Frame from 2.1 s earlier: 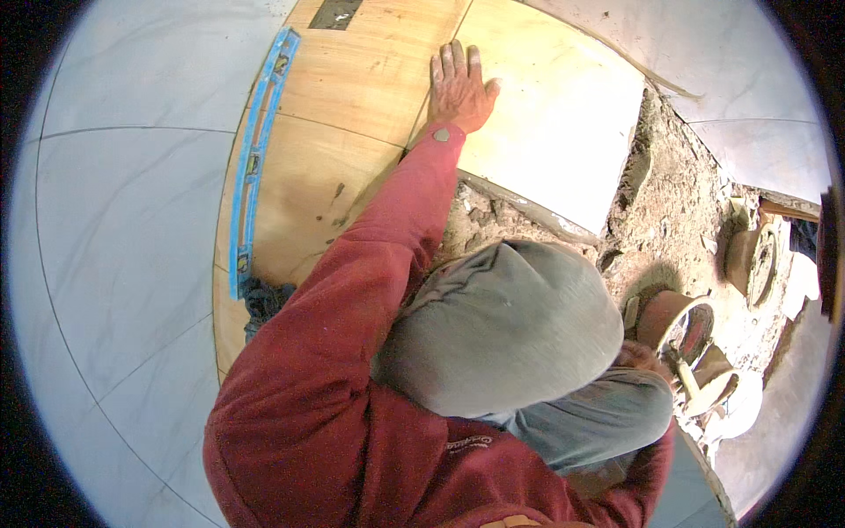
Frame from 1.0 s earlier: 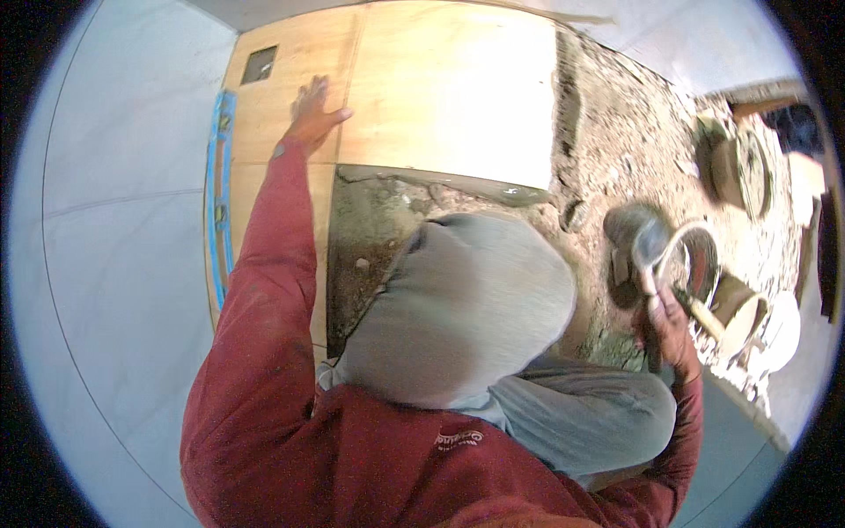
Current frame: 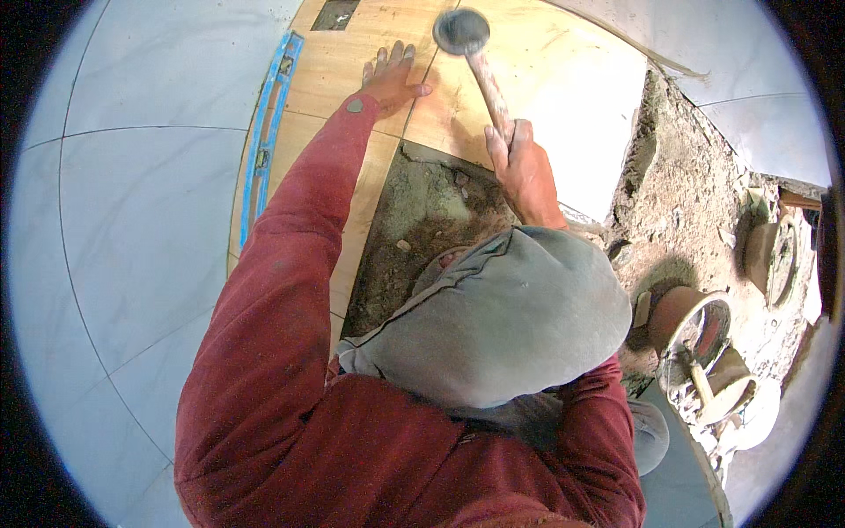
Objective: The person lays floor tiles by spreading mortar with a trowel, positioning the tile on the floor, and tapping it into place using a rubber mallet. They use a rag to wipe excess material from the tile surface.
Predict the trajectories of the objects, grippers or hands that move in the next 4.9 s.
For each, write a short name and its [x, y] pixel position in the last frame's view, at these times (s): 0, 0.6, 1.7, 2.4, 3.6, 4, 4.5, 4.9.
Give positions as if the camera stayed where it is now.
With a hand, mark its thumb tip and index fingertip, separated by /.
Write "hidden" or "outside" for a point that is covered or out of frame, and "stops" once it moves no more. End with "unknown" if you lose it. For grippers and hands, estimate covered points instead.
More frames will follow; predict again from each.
rubber mallet with wooden handle: [475, 59] [474, 86] [627, 104] [633, 63] [629, 85] [621, 81] [550, 27] outside
left hand: [428, 91]/[410, 48] [427, 90]/[410, 48] [532, 130]/[556, 87] [522, 123]/[542, 83] [526, 123]/[541, 88] [537, 127]/[555, 85] [496, 99]/[475, 43] [494, 101]/[473, 62]
right hand: [487, 135]/[508, 142] [486, 149]/[507, 154] [598, 164]/[610, 165] [605, 145]/[608, 147] [605, 147]/[604, 155] [609, 134]/[614, 144] [566, 92]/[578, 104] [533, 40]/[547, 58]

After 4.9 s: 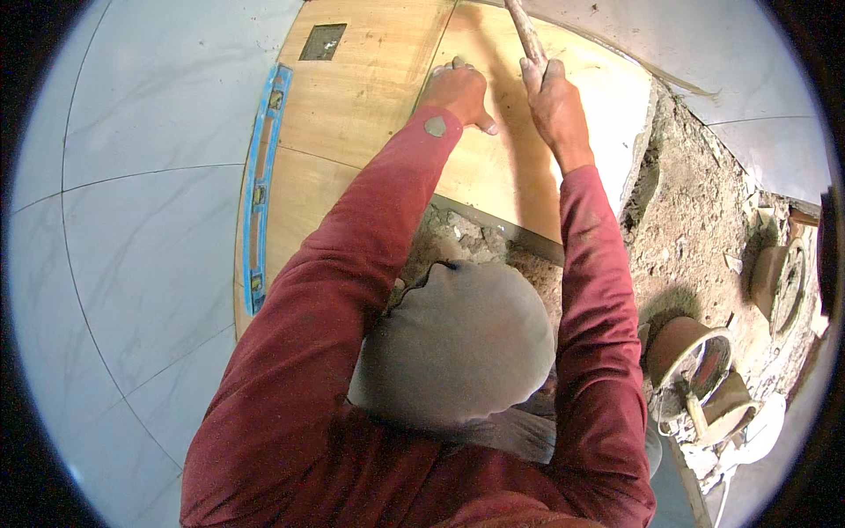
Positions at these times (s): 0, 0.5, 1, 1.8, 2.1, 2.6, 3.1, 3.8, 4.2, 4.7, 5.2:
rubber mallet with wooden handle: [516, 13] [504, 14] [500, 11] [555, 76] [648, 114] [545, 139] [494, 108] [590, 109] [506, 43] [614, 254] [586, 396]
left hand: [490, 132]/[468, 89] [493, 132]/[472, 90] [487, 132]/[467, 89] [488, 128]/[467, 81] [497, 136]/[482, 113] [496, 225]/[474, 183] [491, 223]/[471, 181] [509, 154]/[503, 104] [498, 147]/[497, 102] [489, 145]/[483, 100] [445, 125]/[432, 91]
right hand: [529, 66]/[545, 83] [517, 70]/[540, 87] [522, 75]/[543, 93] [569, 139]/[584, 153] [618, 205]/[618, 209] [545, 234]/[558, 236] [509, 209]/[532, 213] [573, 197]/[582, 205] [534, 148]/[553, 150] [621, 350]/[625, 333] [621, 431]/[629, 425]

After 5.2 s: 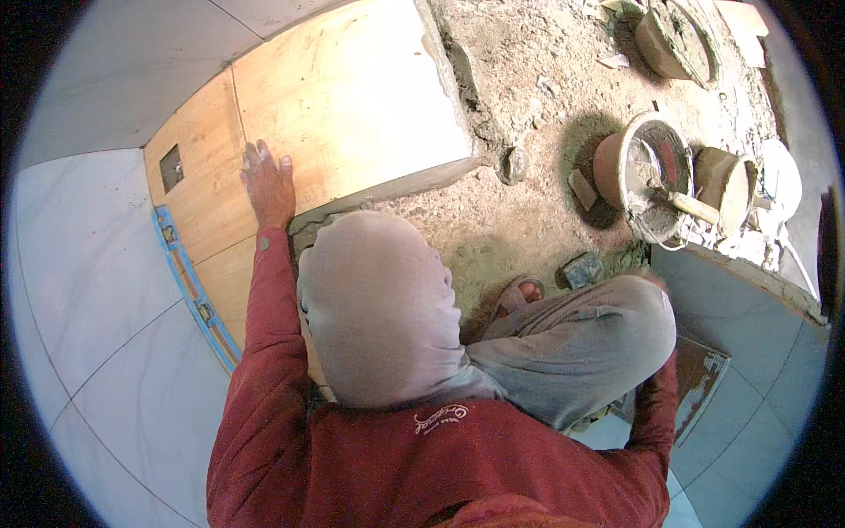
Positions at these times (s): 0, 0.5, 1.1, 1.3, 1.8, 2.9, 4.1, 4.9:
steel trowel with wooden handle: [664, 197] [670, 202] [666, 204] [703, 200] [720, 143] [330, 3] [340, 29] outside
left hand: [284, 159]/[257, 143] [280, 155]/[256, 140] [265, 139]/[250, 123] [266, 142]/[250, 126] [267, 143]/[251, 125] [314, 110]/[288, 91] stops
right hand: [637, 274]/[641, 263] [672, 203]/[680, 196] [695, 232]/[698, 205] [708, 260]/[720, 234] [733, 263]/[737, 237] [368, 1]/outside [392, 76]/[375, 50] outside

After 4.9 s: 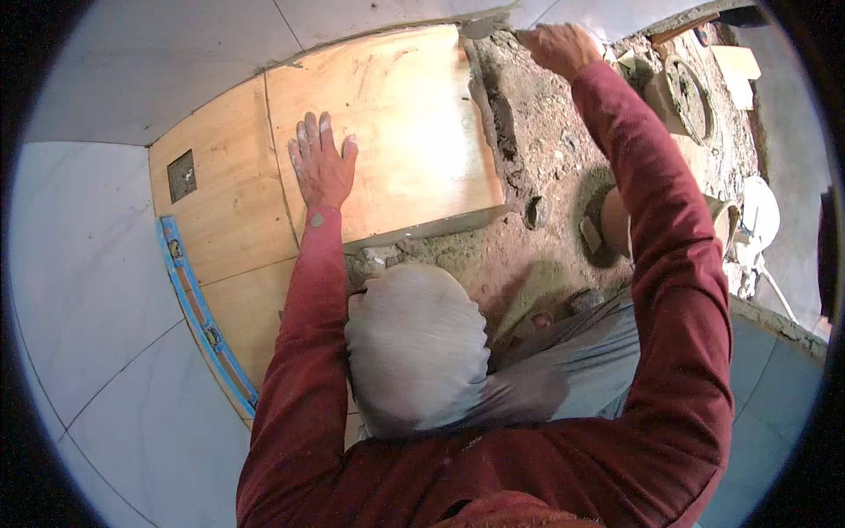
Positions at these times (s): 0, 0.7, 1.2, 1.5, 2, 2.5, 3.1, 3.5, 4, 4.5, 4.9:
steel trowel with wooden handle: [494, 25] [544, 222] [515, 134] [537, 113] [544, 84] [475, 57] [554, 106] [520, 195] [524, 142] [575, 150] [537, 61]
right hand: [533, 39]/[535, 44] [603, 243]/[586, 219] [516, 185]/[511, 181] [530, 156]/[526, 148] [530, 101]/[520, 100] [477, 80]/[472, 86] [544, 114]/[535, 116] [530, 221]/[519, 218] [536, 175]/[535, 155] [575, 185]/[573, 193] [556, 107]/[556, 87]

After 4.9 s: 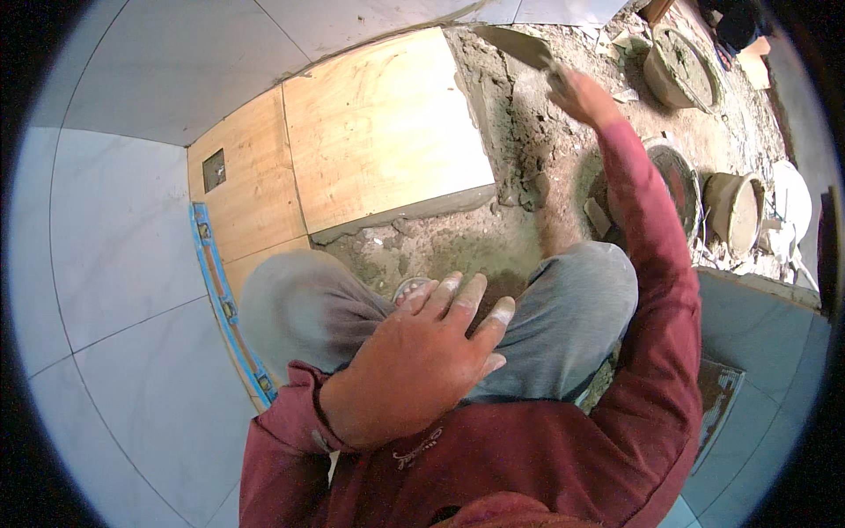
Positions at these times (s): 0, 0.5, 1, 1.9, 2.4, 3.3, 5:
steel trowel with wooden handle: [523, 49] [482, 73] [551, 180] [338, 232] [551, 186] [622, 280] hidden
left hand: [492, 361]/[502, 303] [505, 383]/[510, 326] [525, 370]/[531, 326] [549, 381]/[521, 336] [558, 410]/[546, 365] [398, 139]/[379, 112] [283, 126]/[264, 119]
right hand: [547, 90]/[547, 72] [536, 96]/[518, 75] [592, 218]/[581, 188] [381, 257]/[380, 248] [598, 207]/[590, 191] [603, 336]/[609, 325] [593, 339]/[606, 326]

